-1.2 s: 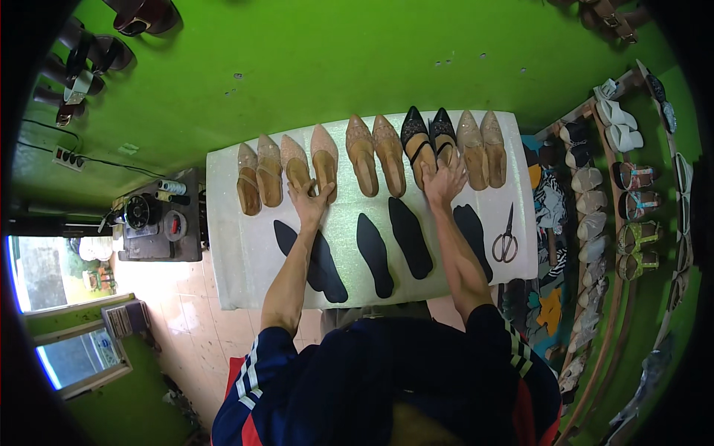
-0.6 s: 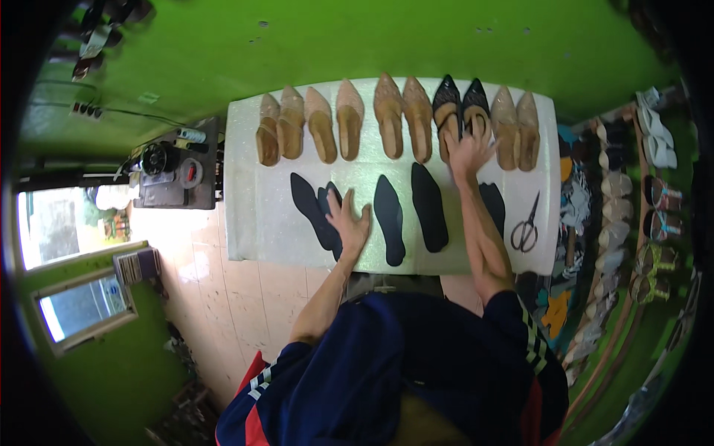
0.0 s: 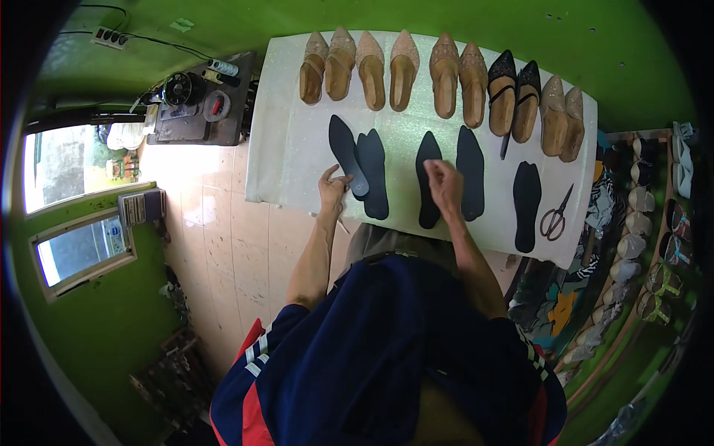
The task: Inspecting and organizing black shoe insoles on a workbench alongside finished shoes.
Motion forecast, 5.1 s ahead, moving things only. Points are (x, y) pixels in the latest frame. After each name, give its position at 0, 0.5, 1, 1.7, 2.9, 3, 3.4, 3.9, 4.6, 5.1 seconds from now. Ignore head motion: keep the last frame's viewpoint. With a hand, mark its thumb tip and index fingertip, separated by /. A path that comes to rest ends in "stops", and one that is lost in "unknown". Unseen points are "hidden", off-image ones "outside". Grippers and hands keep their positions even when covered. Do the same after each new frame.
beige pointed mule on a wooden last: (370, 70) (370, 70) (355, 87) (292, 153) (357, 160) (355, 160) (349, 169) (348, 172) (353, 167) (340, 157)
black pointed insole: (347, 154) (343, 165) (343, 165) (338, 156) (341, 165) (340, 166) (335, 170) (335, 168) (342, 161) (345, 155)
black pointed insole: (427, 178) (397, 169) (418, 157) (429, 182) stops
left hand: (350, 178)/(339, 167) (363, 127)/(361, 127) (350, 100)/(352, 104) (292, 167)/(282, 157) (355, 128)/(372, 104) (353, 121)/(371, 105) (348, 117)/(372, 117) (356, 120)/(373, 117) (348, 113)/(359, 112) (311, 110)/(325, 111)
right hand: (427, 163)/(429, 164) (392, 175)/(392, 175) (400, 170)/(432, 164) (355, 172)/(373, 149) (382, 160)/(380, 164) (381, 159)/(378, 163) (376, 164)/(371, 168) (375, 162)/(371, 166) (363, 170)/(381, 164) (364, 186)/(377, 168)

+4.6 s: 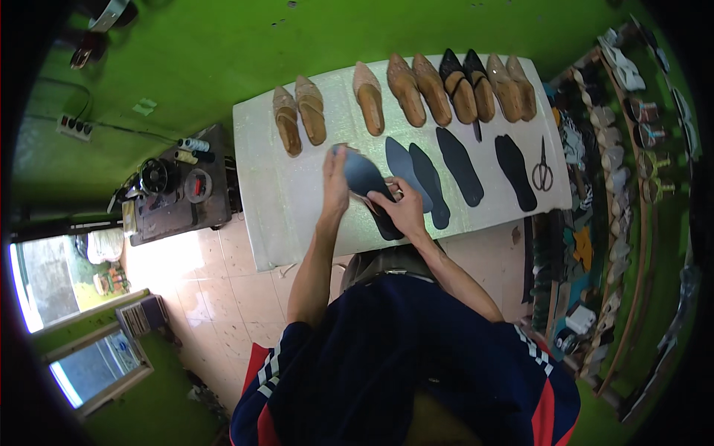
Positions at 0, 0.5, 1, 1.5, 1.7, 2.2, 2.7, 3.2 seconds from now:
beige pointed mule on a wooden last: (361, 196) (340, 196) (337, 197) (340, 196) (341, 195) (341, 198) (335, 195) (286, 208)
black pointed insole: (367, 181) (349, 183) (344, 186) (347, 183) (348, 181) (346, 183) (342, 181) (372, 197)
left hand: (339, 149)/(346, 147) (298, 161)/(311, 158) (296, 167)/(308, 164) (300, 162)/(311, 161) (301, 160)/(312, 161) (299, 164)/(311, 162) (296, 173)/(318, 162) (279, 163)/(281, 161)
right hand: (373, 195)/(385, 185) (375, 212)/(380, 191) (373, 211)/(375, 192) (374, 212)/(374, 190) (374, 212)/(374, 189) (373, 212)/(374, 191) (374, 211)/(376, 192) (387, 229)/(395, 213)

